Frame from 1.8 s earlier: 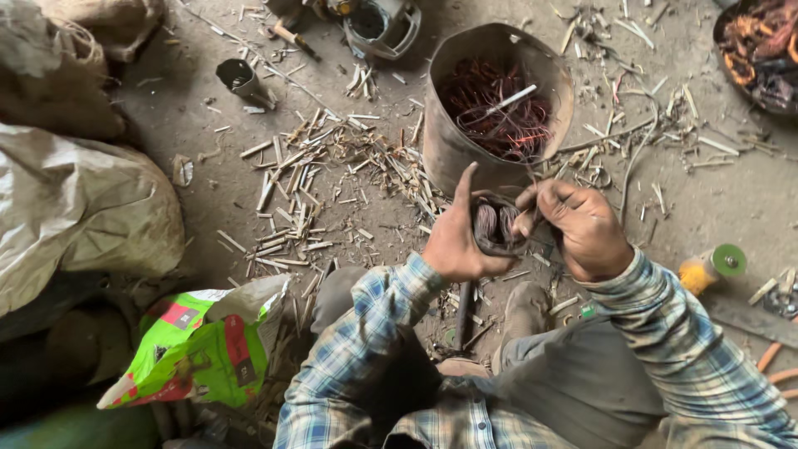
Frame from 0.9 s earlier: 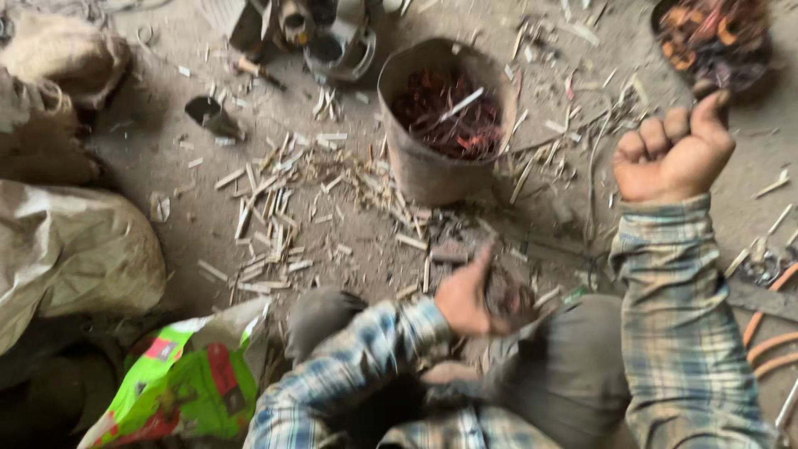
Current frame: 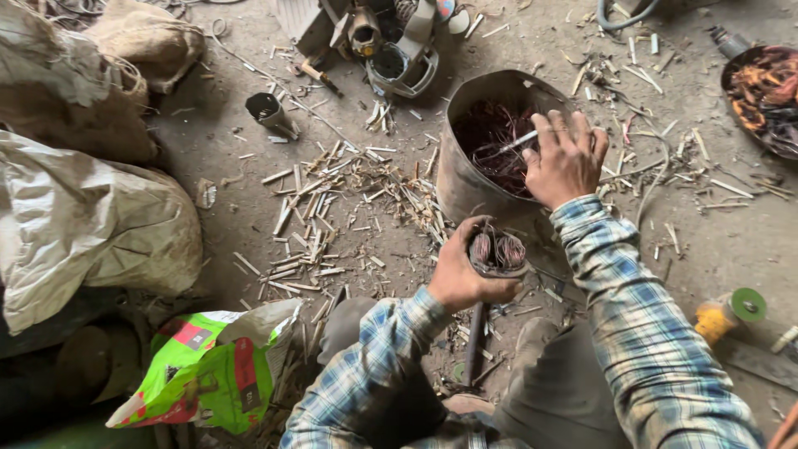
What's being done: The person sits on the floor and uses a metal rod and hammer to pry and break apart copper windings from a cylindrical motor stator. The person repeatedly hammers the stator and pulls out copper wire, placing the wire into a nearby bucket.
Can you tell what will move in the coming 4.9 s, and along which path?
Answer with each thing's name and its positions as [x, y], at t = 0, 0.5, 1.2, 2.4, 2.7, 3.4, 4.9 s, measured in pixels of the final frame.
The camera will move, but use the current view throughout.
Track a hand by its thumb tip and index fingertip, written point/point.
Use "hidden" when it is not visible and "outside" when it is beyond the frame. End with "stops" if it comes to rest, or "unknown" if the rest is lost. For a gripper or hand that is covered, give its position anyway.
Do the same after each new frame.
cylindrical motor stator with copper windings: [497, 252] [505, 300] [508, 411] hidden hidden [549, 410] [506, 265]
left hand: [514, 288]/[493, 222] [501, 342]/[518, 264] outside/[525, 398] [464, 395]/[481, 390] [466, 388]/[464, 385] outside/[563, 373] [516, 303]/[496, 231]
right hand: [526, 154]/[539, 119] [522, 276]/[504, 259] outside/[543, 442] [514, 341]/[519, 349] [522, 301]/[527, 314] [581, 295]/[579, 312] [550, 211]/[535, 192]

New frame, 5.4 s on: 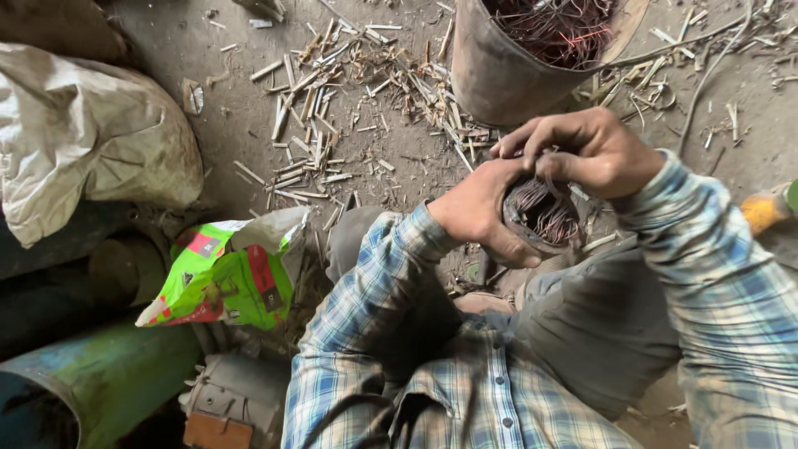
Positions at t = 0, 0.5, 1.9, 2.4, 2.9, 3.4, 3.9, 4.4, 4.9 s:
cylindrical motor stator with copper windings: [540, 216] [535, 214] [378, 123] [320, 102] [326, 107] [331, 112] [375, 107] [390, 109] [459, 134]
left hand: [532, 258]/[559, 170] [527, 258]/[552, 183] [419, 163]/[297, 95] [346, 117]/[260, 86] [343, 118]/[279, 91] [365, 104]/[292, 90] [401, 131]/[316, 73] [424, 130]/[335, 70] [500, 170]/[403, 75]
right hand: [544, 160]/[532, 152] [563, 97]/[550, 104] [515, 113]/[507, 98] [485, 144]/[495, 144] [465, 149]/[463, 146] [470, 167]/[468, 165] [496, 161]/[498, 156] [518, 100]/[516, 95] [696, 31]/outside

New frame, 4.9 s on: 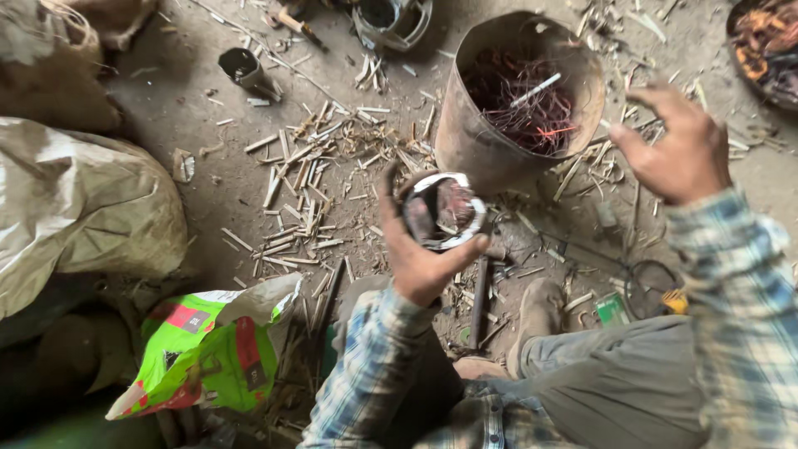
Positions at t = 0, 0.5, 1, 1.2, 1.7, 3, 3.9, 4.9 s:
cylindrical motor stator with copper windings: [441, 211] [585, 299] [589, 295] [596, 286] [586, 281] [588, 305] [547, 300] [452, 298]
left hand: [479, 241]/[390, 162] [601, 363]/[584, 228] [580, 327]/[578, 254] [569, 299]/[566, 286] [562, 294]/[566, 288] [592, 338]/[604, 273] [548, 336]/[561, 252] [464, 335]/[445, 256]
right hand: [610, 130]/[631, 93] [635, 256]/[560, 254] [653, 284]/[586, 234] [643, 282]/[597, 224] [631, 275]/[589, 226] [644, 247]/[554, 237] [780, 317]/[776, 292] [541, 267]/[543, 264]

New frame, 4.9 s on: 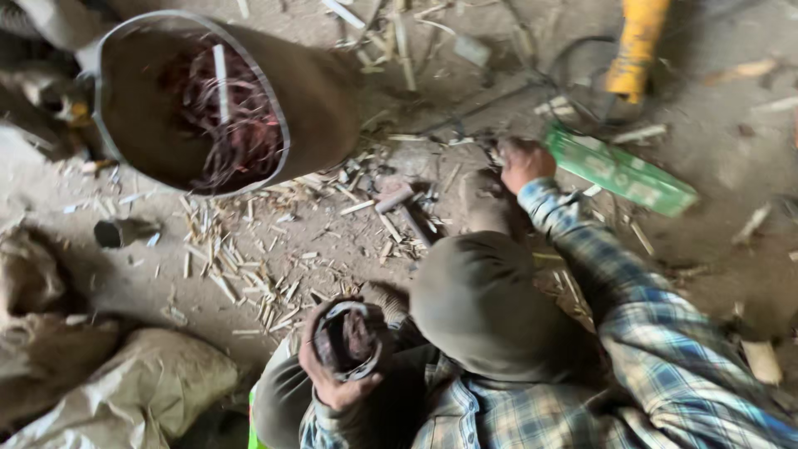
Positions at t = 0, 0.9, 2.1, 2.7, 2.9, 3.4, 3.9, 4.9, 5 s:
cylindrical motor stator with copper windings: [349, 339] [367, 310] [401, 340] [386, 310] [389, 314] [428, 349] [445, 339] [443, 334] [443, 352]
long flat-tipped metal rod: hidden [551, 131] [531, 259] [488, 237] [500, 238] [581, 236] [461, 205] [435, 225] [462, 216]
left hand: [373, 372]/[326, 299] [399, 332]/[329, 281] [432, 365]/[363, 300] [416, 360]/[363, 268] [423, 362]/[364, 271] [448, 370]/[389, 313] [452, 355]/[420, 308] [445, 344]/[416, 300] [459, 359]/[425, 314]
right hand: [505, 152]/[505, 147] [576, 127]/[569, 117] [650, 263]/[593, 238] [505, 248]/[501, 244] [507, 240]/[503, 232] [551, 243]/[546, 238] [493, 275]/[494, 269] [472, 309]/[471, 305] [479, 304]/[480, 300]

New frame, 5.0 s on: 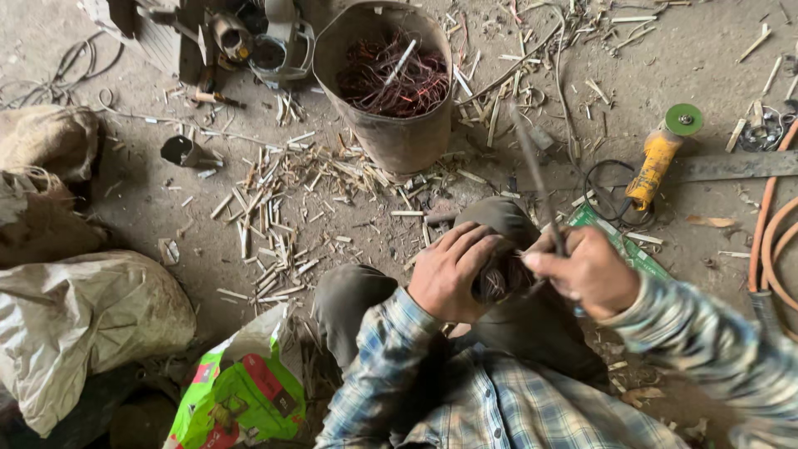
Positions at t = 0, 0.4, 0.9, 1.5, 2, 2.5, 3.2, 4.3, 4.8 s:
cylindrical motor stator with copper windings: [496, 274] [501, 268] [497, 268] [476, 258] [410, 233] [330, 200] [366, 169] [377, 181] [370, 183]
long flat-tipped metal rod: [539, 181] [531, 182] [477, 216] [489, 215] [752, 58] outside [395, 95] [367, 150] outside
thin copper wire strand: hidden [525, 250] [515, 252] [501, 255] [630, 168] hidden hidden hidden hidden
left hand: [502, 291]/[500, 231] [498, 287]/[498, 231] [500, 283]/[490, 225] [485, 276]/[462, 211] [438, 257]/[393, 195] [371, 206]/[307, 164] [389, 186]/[325, 141] [403, 193]/[340, 138] [399, 204]/[333, 136]
right hand: [526, 258]/[527, 256] [535, 252]/[528, 261] [512, 269]/[522, 271] [525, 280]/[533, 281] [706, 184]/[692, 189] [437, 42]/[452, 43] [414, 160]/[399, 149] [380, 160]/[370, 152] outside

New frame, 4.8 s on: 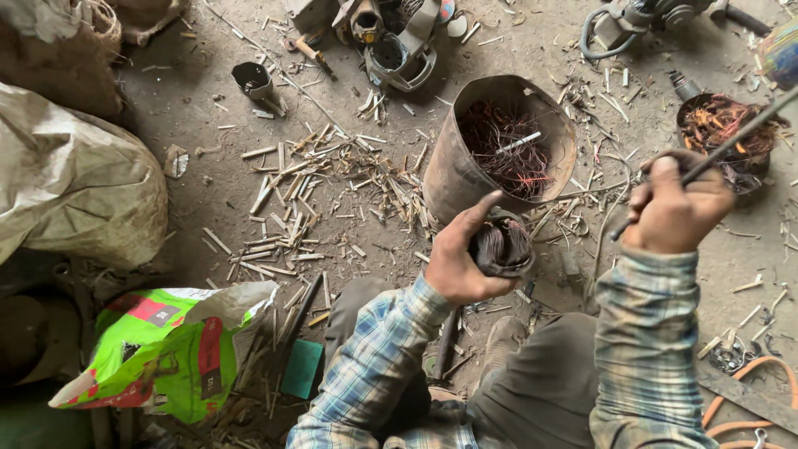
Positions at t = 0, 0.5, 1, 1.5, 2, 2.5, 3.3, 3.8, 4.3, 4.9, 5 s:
cylindrical motor stator with copper windings: [501, 244] [496, 238] [550, 281] [573, 314] [570, 322] [567, 326] [560, 324] [557, 320] stops
long flat-tipped metal rod: [711, 160] [595, 137] [693, 302] [669, 373] [652, 373] [635, 381] [640, 360] [629, 351] [582, 360] [593, 357] [583, 354]
left hand: [517, 278]/[494, 187] [510, 279]/[473, 178] [549, 311]/[555, 236] [566, 354]/[586, 271] [559, 359]/[585, 279] [558, 353]/[581, 281] [553, 352]/[573, 280] stops
right hand: [663, 158]/[660, 160] [585, 142]/[584, 139] [738, 329]/[739, 321] [738, 415]/[741, 396] [725, 421]/[723, 397] outside/[713, 418] [700, 406]/[699, 386] [690, 391]/[679, 364] [600, 372]/[602, 364] [616, 377]/[618, 368] [601, 375]/[602, 365]

